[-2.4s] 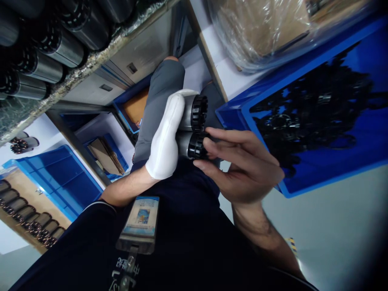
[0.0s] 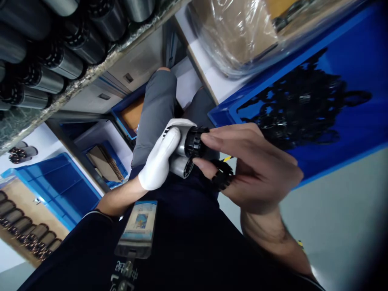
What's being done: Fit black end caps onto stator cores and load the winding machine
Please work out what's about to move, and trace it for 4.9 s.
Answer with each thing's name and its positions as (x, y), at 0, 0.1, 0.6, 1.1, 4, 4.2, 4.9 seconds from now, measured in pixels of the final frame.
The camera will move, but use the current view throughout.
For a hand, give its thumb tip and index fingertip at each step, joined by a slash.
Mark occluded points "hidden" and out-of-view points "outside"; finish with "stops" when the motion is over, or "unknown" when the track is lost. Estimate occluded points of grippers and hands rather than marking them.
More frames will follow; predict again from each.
pair of steel stator cores: (183, 151) (181, 152) (172, 135) (174, 137) hidden hidden hidden
black plastic end caps: (212, 163) (210, 161) (227, 156) (202, 154) hidden hidden hidden
left hand: (176, 127)/(194, 129) (178, 128)/(194, 130) (185, 131)/(184, 116) (163, 111)/(181, 111) (34, 131)/outside (129, 91)/(120, 23) (291, 34)/(293, 17)
right hand: (193, 155)/(199, 135) (193, 155)/(202, 136) (208, 143)/(199, 133) (200, 150)/(196, 149) (242, 109)/(244, 114) (256, 126)/(256, 120) (302, 122)/(290, 108)

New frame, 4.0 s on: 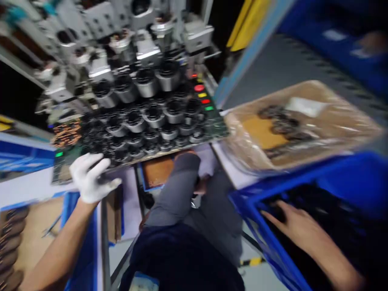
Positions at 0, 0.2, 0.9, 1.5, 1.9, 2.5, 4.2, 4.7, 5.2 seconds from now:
pair of steel stator cores: hidden hidden hidden (335, 139) (242, 236) (216, 230) (206, 209) (214, 215) (221, 241)
black plastic end caps: hidden hidden hidden outside (286, 262) (243, 251) (217, 228) (224, 221) hidden
left hand: (123, 175)/(115, 157) (193, 180)/(207, 168) (289, 164)/(287, 154) (375, 138)/(353, 133) (233, 202)/(250, 205) (212, 206)/(228, 209) (202, 184)/(213, 189) (204, 190)/(216, 197) (224, 209)/(228, 225)
right hand: (262, 206)/(265, 211) (280, 229)/(278, 221) (325, 244)/(308, 224) outside (272, 240)/(274, 234) (226, 239)/(231, 219) (212, 235)/(221, 229) (212, 236)/(232, 223) (254, 230)/(252, 230)

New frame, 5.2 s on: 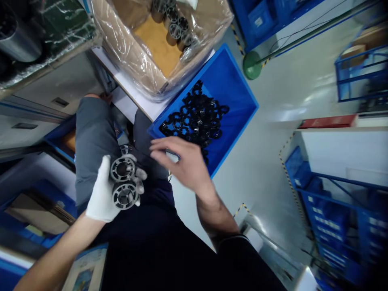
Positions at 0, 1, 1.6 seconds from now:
pair of steel stator cores: (124, 183) (123, 181) (107, 184)
black plastic end caps: hidden (148, 172) (121, 183)
left hand: (114, 151)/(135, 161) (107, 154)/(134, 157) (96, 164)/(119, 159)
right hand: (148, 153)/(150, 153) (152, 160)/(138, 161) (117, 186)/(104, 167)

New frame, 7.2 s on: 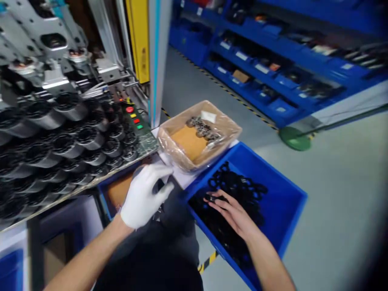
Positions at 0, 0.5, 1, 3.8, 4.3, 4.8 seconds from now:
pair of steel stator cores: hidden hidden (203, 116) hidden (152, 222) (163, 243)
black plastic end caps: hidden (233, 197) (235, 193) (157, 242) (160, 227) hidden
right hand: (215, 198)/(214, 197) (227, 193)/(218, 188) (237, 194)/(225, 183) (155, 255)/(159, 237) (149, 247)/(159, 224) (173, 239)/(178, 230)

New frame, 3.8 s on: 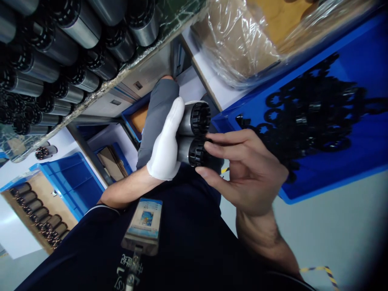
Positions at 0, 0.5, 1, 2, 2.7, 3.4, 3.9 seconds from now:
pair of steel stator cores: hidden (189, 131) (200, 156) (182, 150) (196, 153) (194, 157) (195, 150)
black plastic end caps: (198, 152) (202, 137) hidden hidden hidden hidden hidden
black plastic end caps: hidden hidden hidden (284, 125) (229, 155) (218, 157) (231, 160)
right hand: (193, 164)/(204, 146) (183, 157)/(204, 131) (217, 152)/(223, 144) (276, 113)/(272, 112) (230, 150)/(227, 133) (221, 146)/(204, 145) (220, 145)/(206, 138)

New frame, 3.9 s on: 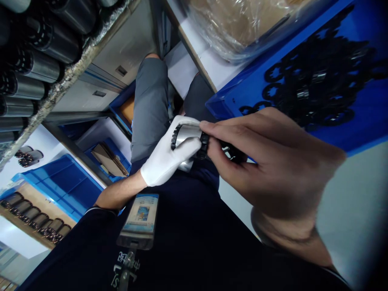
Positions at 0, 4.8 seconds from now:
left hand: (204, 133)/(203, 130) outside
right hand: (217, 134)/(199, 129) (229, 100)/(224, 94)

